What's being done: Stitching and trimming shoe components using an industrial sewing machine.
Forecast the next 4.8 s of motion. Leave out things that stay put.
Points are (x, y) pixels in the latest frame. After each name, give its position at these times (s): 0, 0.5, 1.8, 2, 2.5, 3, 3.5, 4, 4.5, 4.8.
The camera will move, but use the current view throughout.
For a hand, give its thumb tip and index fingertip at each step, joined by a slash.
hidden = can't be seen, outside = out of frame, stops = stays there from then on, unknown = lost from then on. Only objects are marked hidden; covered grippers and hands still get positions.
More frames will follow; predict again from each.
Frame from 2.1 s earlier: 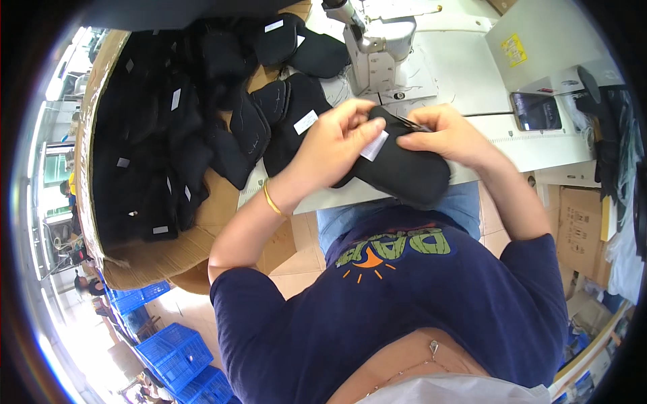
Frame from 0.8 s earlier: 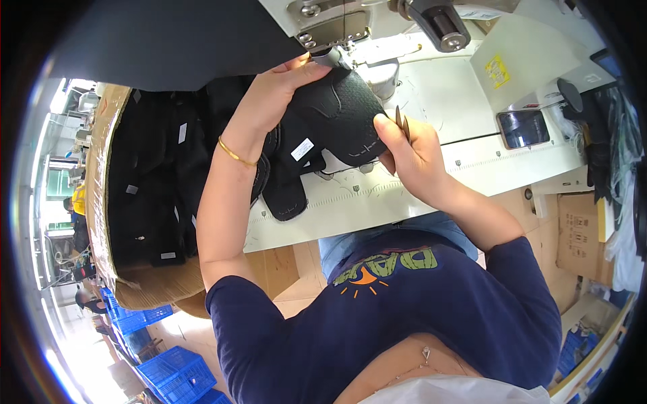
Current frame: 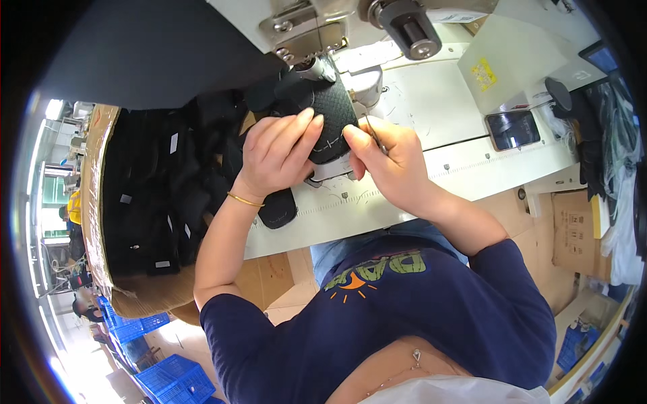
metal thread snips: (376, 137) (363, 112) (375, 93) (383, 90) (380, 89) (382, 113) (351, 151) (382, 174) (349, 146) (372, 158)
black padded shoe tongue: (318, 116) (317, 103) (309, 115) (309, 114) (304, 94) (312, 104) (315, 188) (331, 158) (326, 184) (348, 193)
left hand: (322, 143)/(315, 115) (302, 109)/(315, 93) (326, 131)/(323, 119) (336, 134)/(337, 123) (338, 110)/(335, 94) (311, 103)/(316, 86) (312, 158)/(315, 152) (308, 144)/(323, 131) (312, 153)/(326, 143) (341, 159)/(341, 154)
right hand: (343, 134)/(360, 159) (336, 109)/(348, 138) (343, 99)/(344, 130) (348, 97)/(351, 127) (349, 93)/(349, 127) (355, 107)/(340, 128) (343, 159)/(357, 143) (355, 184)/(360, 165) (351, 145)/(348, 155) (367, 165)/(362, 167)

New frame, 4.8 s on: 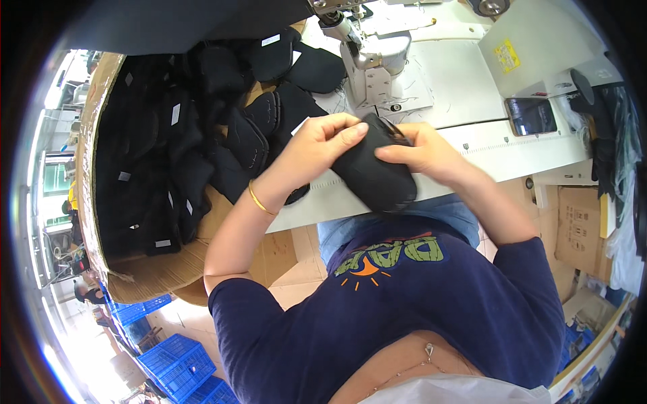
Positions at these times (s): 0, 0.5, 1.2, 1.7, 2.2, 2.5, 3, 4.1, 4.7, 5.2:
metal thread snips: (394, 130) (437, 50) (416, 122) (401, 124) (404, 114) (413, 126) (419, 107) (391, 68) (402, 65) (406, 65)
black padded shoe tongue: (374, 164) (437, 12) (437, 12) (437, 12) (437, 12) hidden hidden hidden hidden hidden
black padded shoe tongue: (315, 69) (311, 58) (350, 115) (360, 149) (366, 149) (349, 86) (339, 82) (332, 49) (313, 47) (341, 56)
left hand: (362, 129)/(360, 125) (302, 67)/(307, 56) (336, 108)/(335, 83) (359, 139)/(340, 128) (363, 123)/(350, 112) (319, 42)/(328, 33) (301, 35)/(313, 37) (322, 65)/(338, 46) (349, 78)/(352, 56) (351, 99)/(354, 84)
right hand: (390, 137)/(382, 140) (426, 55)/(433, 69) (378, 127)/(386, 123) (373, 120)/(373, 122) (375, 115)/(383, 130) (384, 117)/(394, 141) (389, 91)/(393, 127) (365, 63)/(354, 89) (371, 61)/(366, 93) (370, 64)/(369, 94)

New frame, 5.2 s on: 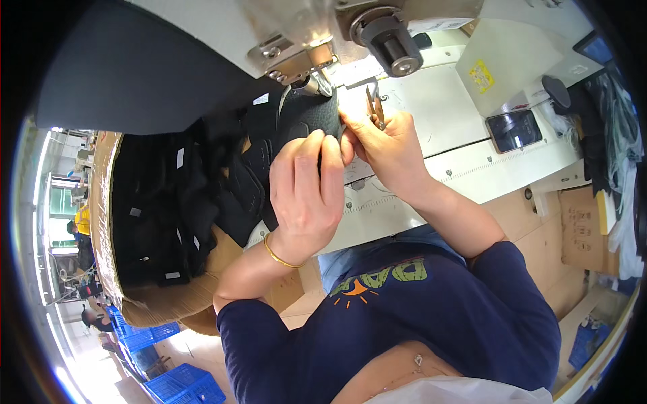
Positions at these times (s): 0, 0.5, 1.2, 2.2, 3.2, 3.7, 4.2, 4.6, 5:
metal thread snips: (375, 109) (379, 105) (365, 144) (387, 175) (436, 60) (424, 132) (377, 143) (380, 170) (392, 140)
black padded shoe tongue: (306, 121) (297, 111) (308, 112) (337, 172) (402, 81) hidden hidden hidden hidden
black padded shoe tongue: (262, 111) (262, 111) (262, 111) (262, 111) (262, 111) (251, 120) (344, 167) (358, 198) (328, 135)
left hand: (329, 147)/(328, 136) (341, 129)/(340, 116) (308, 124)/(308, 97) (314, 164)/(321, 145) (279, 124)/(253, 110) (241, 100)/(235, 101) (325, 197)/(335, 213) (344, 177)/(332, 171) (306, 87)/(319, 83)
right hand: (343, 113)/(345, 140) (350, 108)/(352, 136) (355, 145)/(341, 161) (363, 162)/(362, 166) (417, 75)/(425, 72) (395, 122)/(402, 133) (343, 149)/(346, 150) (355, 180)/(364, 177) (363, 144)/(379, 165)

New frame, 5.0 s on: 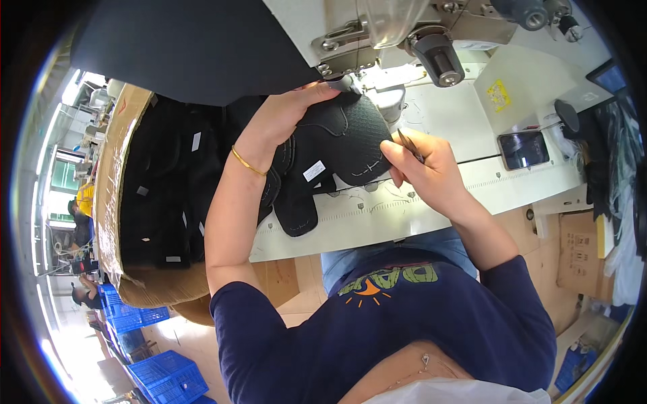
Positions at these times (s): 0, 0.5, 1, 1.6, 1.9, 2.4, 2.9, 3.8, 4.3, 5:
metal thread snips: (410, 146) (395, 149) (397, 139) (386, 118) (396, 115) (392, 114) (403, 108) (408, 118) (370, 161) (391, 168)
black padded shoe tongue: (349, 136) (345, 132) (341, 125) (331, 110) (319, 109) (330, 113) (333, 119) (342, 111) (336, 185) (354, 175)
left hand: (332, 88)/(343, 85) (322, 96)/(315, 84) (336, 136)/(348, 123) (325, 119)/(341, 98) (340, 131)/(349, 111) (329, 139)/(335, 113) (362, 143)/(368, 131) (343, 126)/(351, 112) (324, 170)/(335, 148) (336, 165)/(341, 159)
right hand: (384, 147)/(396, 169) (370, 144)/(385, 169) (369, 134)/(381, 164) (364, 117)/(364, 144) (367, 115)/(365, 139) (366, 117)/(362, 137) (374, 111)/(379, 143) (383, 113)/(372, 136) (362, 167)/(374, 156) (385, 161)/(381, 168)

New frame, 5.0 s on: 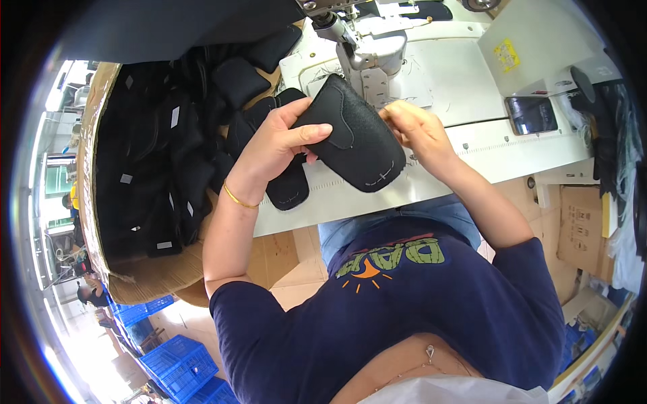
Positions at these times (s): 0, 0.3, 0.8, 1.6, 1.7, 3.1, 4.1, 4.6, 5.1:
metal thread snips: (392, 125) (375, 115) (476, 54) (480, 105) (443, 133) (394, 96) (396, 63) (394, 62) (403, 58)
black padded shoe tongue: (351, 134) (353, 144) (452, 75) hidden hidden hidden hidden hidden hidden
black padded shoe tongue: (275, 47) (275, 47) (267, 49) (238, 56) (292, 105) (335, 60) (300, 43) (328, 35) (336, 42)
left hand: (329, 123)/(335, 116) (331, 131)/(339, 124) (285, 66)/(274, 47) (267, 50)/(256, 39) (296, 105)/(292, 78) (323, 101)/(330, 82) (328, 86)/(340, 59) (334, 82)/(330, 58) (358, 87)/(357, 75)
right hand: (385, 118)/(381, 126) (378, 111)/(375, 116) (453, 62)/(457, 68) (446, 88)/(455, 93) (407, 117)/(416, 107) (366, 92)/(384, 120) (366, 61)/(369, 96) (366, 61)/(363, 89) (371, 61)/(375, 98)

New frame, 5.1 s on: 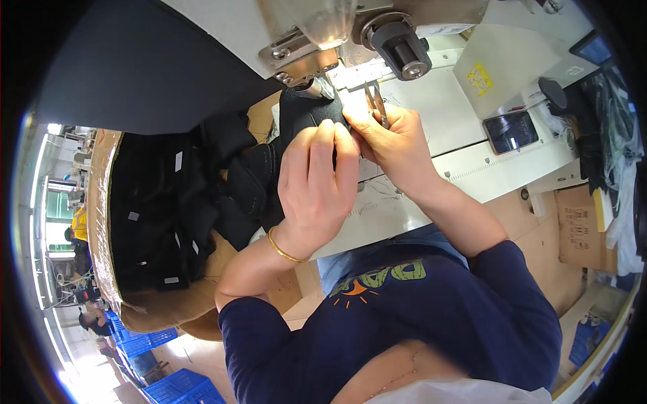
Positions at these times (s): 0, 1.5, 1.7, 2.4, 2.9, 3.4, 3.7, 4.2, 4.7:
metal thread snips: (377, 106) (346, 168) (348, 164) (352, 161) (443, 76) (374, 154) (394, 145) (380, 134) (376, 139)
black padded shoe tongue: (308, 119) (325, 201) (330, 195) (335, 197) (412, 96) hidden hidden hidden hidden
black padded shoe tongue: hidden (256, 164) (256, 164) (256, 164) (254, 169) (310, 167) (328, 147) (322, 137) (317, 131)
left hand: (339, 138)/(336, 129) (316, 176)/(313, 173) (321, 176)/(324, 166) (315, 173)/(328, 166) (283, 186)/(269, 156) (341, 190)/(343, 171) (311, 111)/(306, 97) (302, 96)/(312, 92) (316, 142)/(324, 127)
right hand: (349, 112)/(355, 146) (342, 178)/(356, 163) (349, 185)/(360, 165) (354, 162)/(351, 170) (422, 96)/(435, 99) (362, 160)/(362, 175) (369, 150)/(370, 150) (355, 133)/(354, 147) (353, 137)/(365, 169)

